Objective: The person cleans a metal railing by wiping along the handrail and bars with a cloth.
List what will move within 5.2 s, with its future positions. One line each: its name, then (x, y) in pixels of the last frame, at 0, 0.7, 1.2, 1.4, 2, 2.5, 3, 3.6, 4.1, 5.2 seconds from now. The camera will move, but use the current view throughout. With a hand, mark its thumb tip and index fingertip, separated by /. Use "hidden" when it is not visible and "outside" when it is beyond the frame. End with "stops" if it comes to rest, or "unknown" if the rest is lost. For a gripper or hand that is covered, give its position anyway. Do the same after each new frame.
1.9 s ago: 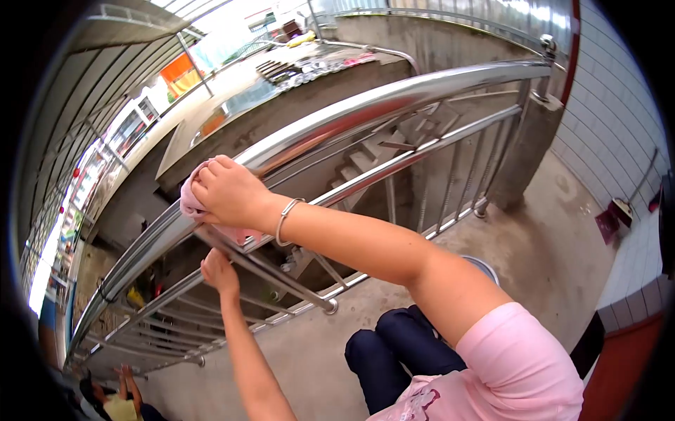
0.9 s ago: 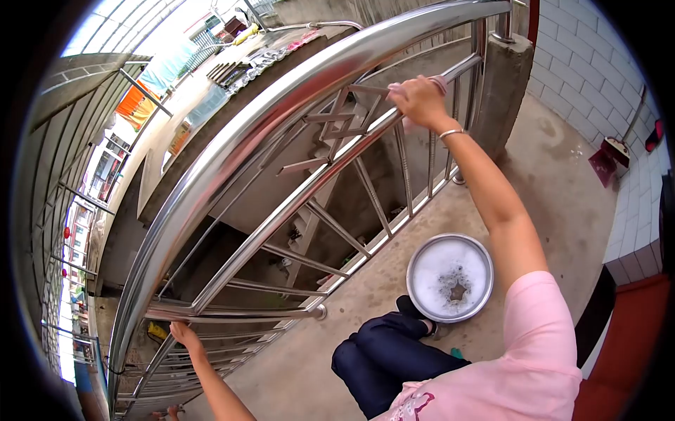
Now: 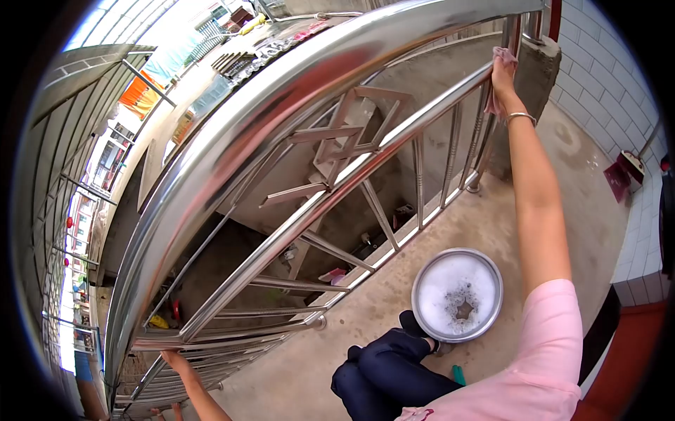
pink cloth: (500, 76) (460, 128) (391, 188) (363, 211) (275, 325) (194, 321) (266, 267) (260, 412) outside outside
left hand: (159, 339)/(161, 332) (161, 340)/(162, 332) (165, 339)/(169, 334) (167, 337)/(174, 337) (164, 336)/(173, 332) (167, 335)/(172, 330) (178, 349)/(173, 346) (235, 411)/(237, 397) outside outside
right hand: (490, 47)/(489, 36) (445, 132)/(454, 115) (362, 202)/(367, 188) (330, 238)/(342, 211) (279, 314)/(269, 284) (202, 347)/(187, 331) (259, 287)/(245, 263) (151, 363)/(159, 350) outside/(244, 420) outside

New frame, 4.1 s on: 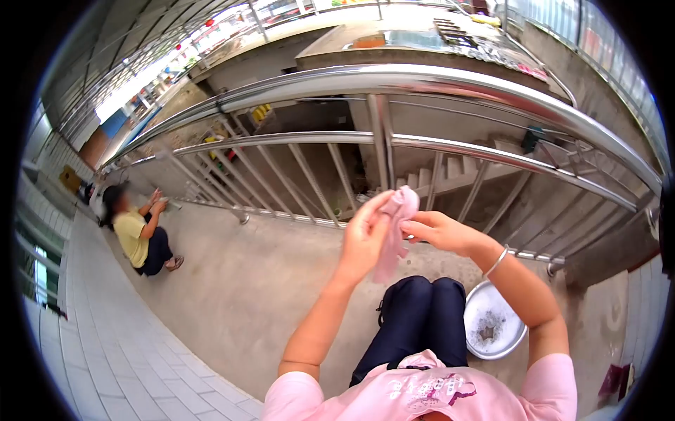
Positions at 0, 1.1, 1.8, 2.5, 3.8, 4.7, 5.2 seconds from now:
pink cloth: (397, 223) (422, 260) (420, 219) (454, 151) (494, 184) (453, 170) (447, 144)
left hand: (389, 216)/(393, 192) (383, 252)/(352, 201) (363, 205)/(358, 200) (420, 129)/(420, 121) (446, 213)/(455, 223) (400, 147)/(400, 142) (408, 123)/(407, 113)
right hand: (402, 224)/(395, 228) (444, 216)/(437, 225) (471, 188)/(479, 185) (481, 120)/(479, 129) (505, 128)/(497, 129) (504, 145)/(501, 150) (484, 126)/(485, 128)

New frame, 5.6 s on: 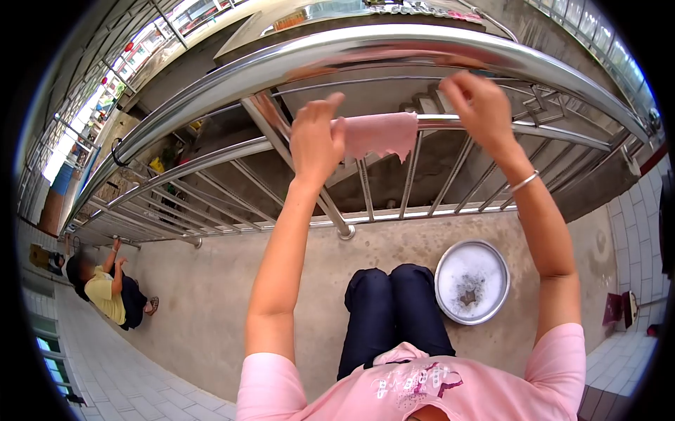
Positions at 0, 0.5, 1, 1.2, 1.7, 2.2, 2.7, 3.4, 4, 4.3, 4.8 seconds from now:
pink cloth: (378, 135) (395, 128) (476, 131) (478, 135) (349, 134) (315, 192) (277, 123) (261, 132) (271, 148) (240, 153) (329, 39)
left hand: (339, 117)/(340, 93) (401, 132)/(396, 113) (506, 131)/(495, 117) (503, 129)/(493, 116) (352, 120)/(345, 118) (285, 185)/(293, 177) (238, 100)/(249, 84) (263, 96)/(283, 101) (280, 137)/(247, 125) (224, 146)/(221, 137) (364, 35)/(355, 18)
right hand: (445, 83)/(451, 83) (510, 18)/(514, 27) (514, 23)/(517, 35) (515, 22)/(516, 34) (518, 22)/(519, 31) (518, 13)/(521, 26) (521, 17)/(523, 29) stops

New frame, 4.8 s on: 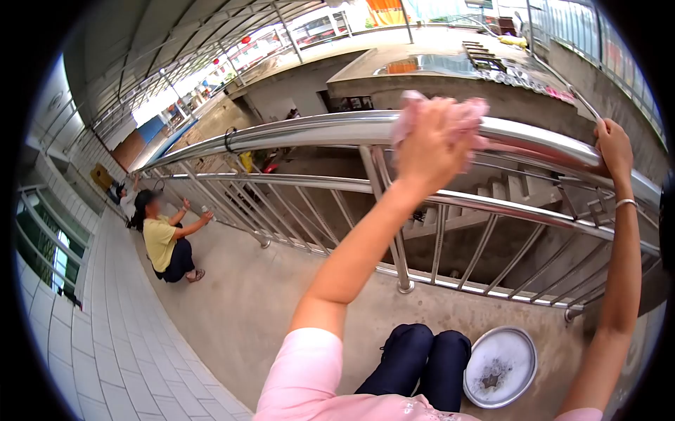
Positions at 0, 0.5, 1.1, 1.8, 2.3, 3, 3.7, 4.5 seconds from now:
pink cloth: (443, 123) (322, 120) (251, 148) (341, 170) (306, 174) (291, 180) (358, 187) (357, 120)
left hand: (469, 127)/(465, 108) (338, 111)/(333, 108) (235, 130)/(232, 129) (305, 145)/(324, 137) (305, 172)/(299, 174) (302, 175)/(287, 172) (365, 184)/(366, 176) (399, 122)/(388, 109)
right hand: (600, 116)/(601, 131) (607, 120)/(608, 135) (607, 121)/(608, 136) (607, 120)/(609, 135) (616, 123)/(617, 138) (615, 120)/(618, 136) (614, 121)/(618, 137) (601, 122)/(604, 135)

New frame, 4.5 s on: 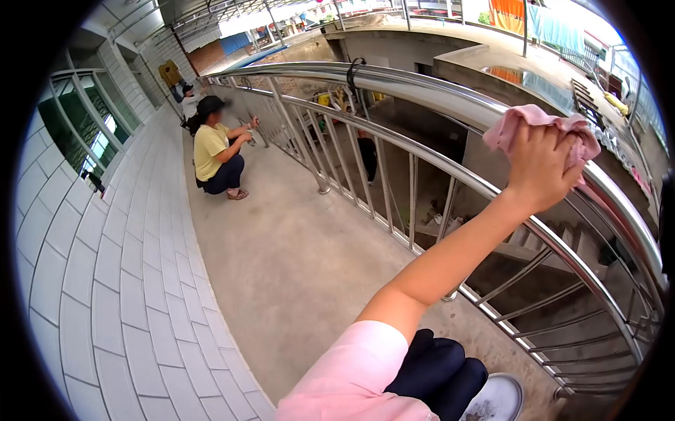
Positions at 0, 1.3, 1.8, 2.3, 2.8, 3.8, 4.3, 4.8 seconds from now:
pink cloth: (542, 134) (610, 217) (607, 216) hidden (632, 253) hidden hidden (639, 265)
left hand: (583, 166)/(575, 144) (620, 194)/(614, 179) (585, 138)/(563, 146) (579, 133)/(555, 138) (581, 135)/(556, 143) (571, 132)/(554, 142) stops

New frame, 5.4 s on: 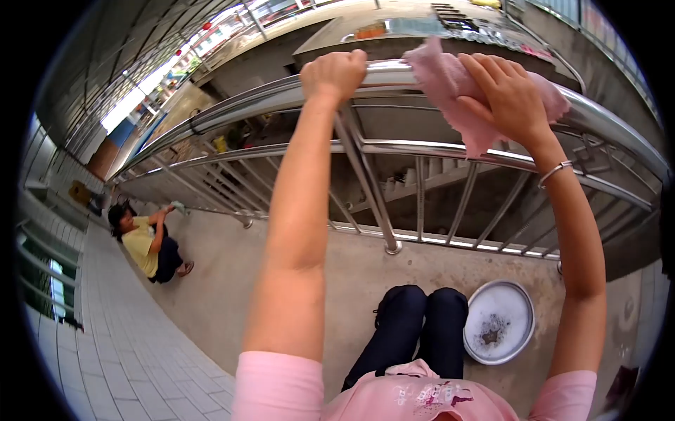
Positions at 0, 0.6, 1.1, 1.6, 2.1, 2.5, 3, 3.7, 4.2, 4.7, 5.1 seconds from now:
pink cloth: (475, 97) (553, 112) (553, 111) (560, 112) (554, 108) (553, 111) (552, 112) (508, 101) (432, 83) (561, 116) (629, 144)
right hand: (467, 91)/(466, 55) (562, 94)/(561, 86) (559, 85)/(556, 72) (555, 74)/(558, 75) (563, 79)/(556, 66) (551, 72)/(557, 77) (559, 84)/(555, 68) (500, 72)/(503, 66) (391, 89)/(409, 69) (573, 115)/(578, 99) (645, 141)/(643, 135)

